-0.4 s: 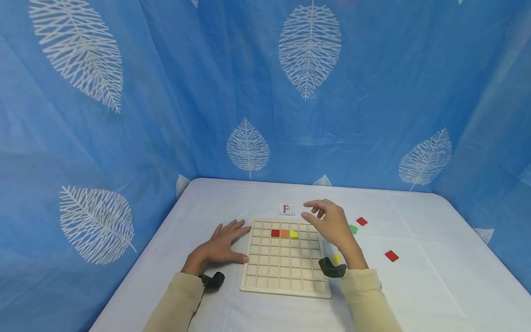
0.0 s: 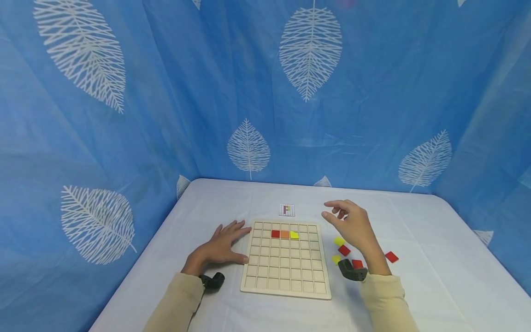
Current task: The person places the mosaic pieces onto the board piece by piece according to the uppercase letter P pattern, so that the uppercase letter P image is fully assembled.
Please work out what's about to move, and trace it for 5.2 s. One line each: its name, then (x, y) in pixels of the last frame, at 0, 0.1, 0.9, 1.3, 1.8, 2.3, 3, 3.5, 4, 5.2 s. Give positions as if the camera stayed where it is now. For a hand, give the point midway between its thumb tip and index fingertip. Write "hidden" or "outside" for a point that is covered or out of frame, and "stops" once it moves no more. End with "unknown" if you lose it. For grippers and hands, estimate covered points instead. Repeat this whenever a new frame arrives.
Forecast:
red square mosaic tile: (344, 250) (344, 250) (344, 250) (344, 250) (344, 251) (343, 250) (343, 249) (342, 249) (340, 234) (296, 221)
right hand: (326, 211) (331, 212) (349, 233) (349, 247) (347, 253) (347, 255) (348, 255) (346, 253) (345, 239) (300, 226)

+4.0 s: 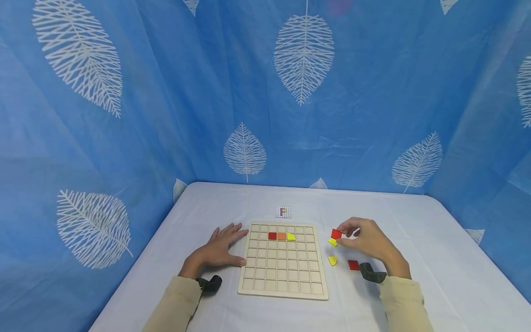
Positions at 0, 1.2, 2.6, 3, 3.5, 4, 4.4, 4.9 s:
red square mosaic tile: (336, 234) (293, 222) (272, 239) (272, 243) stops
right hand: (341, 239) (297, 227) (274, 243) (275, 246) stops

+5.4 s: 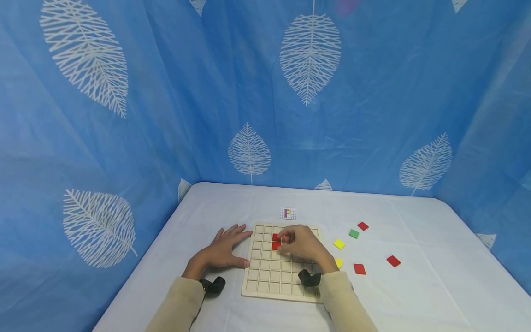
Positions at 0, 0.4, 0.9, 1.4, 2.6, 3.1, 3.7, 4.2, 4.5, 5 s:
right hand: (280, 246) (283, 241) (294, 236) (320, 231) (359, 256) (362, 270) stops

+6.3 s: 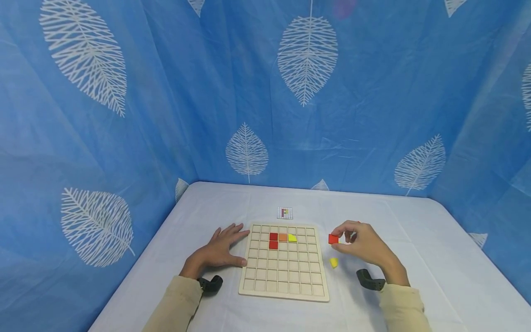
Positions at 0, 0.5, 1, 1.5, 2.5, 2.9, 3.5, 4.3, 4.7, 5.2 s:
red square mosaic tile: (334, 239) (316, 226) (299, 223) (285, 234) (274, 249) (273, 252) stops
right hand: (335, 244) (317, 231) (300, 228) (287, 238) (274, 253) stops

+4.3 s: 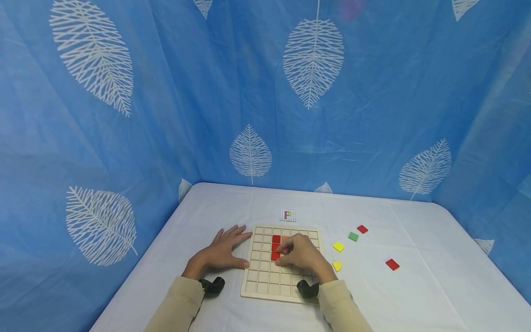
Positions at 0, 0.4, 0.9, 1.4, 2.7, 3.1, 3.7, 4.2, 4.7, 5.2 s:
right hand: (278, 261) (279, 261) (278, 258) (282, 250) (349, 206) (366, 209) (369, 218) (369, 225) (369, 229) (369, 231)

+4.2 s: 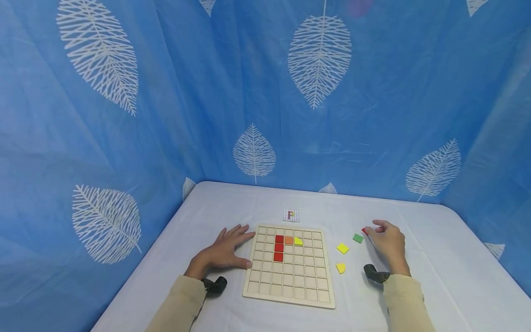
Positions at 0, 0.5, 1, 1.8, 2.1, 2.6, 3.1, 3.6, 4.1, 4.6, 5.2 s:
red square mosaic tile: (365, 231) (367, 230) (367, 229) (368, 230) (367, 228) (364, 225) (359, 219) (351, 215) (345, 211) (332, 207) (302, 221)
right hand: (374, 227) (374, 231) (374, 233) (374, 233) (373, 232) (369, 229) (364, 223) (355, 217) (350, 213) (337, 209) (307, 224)

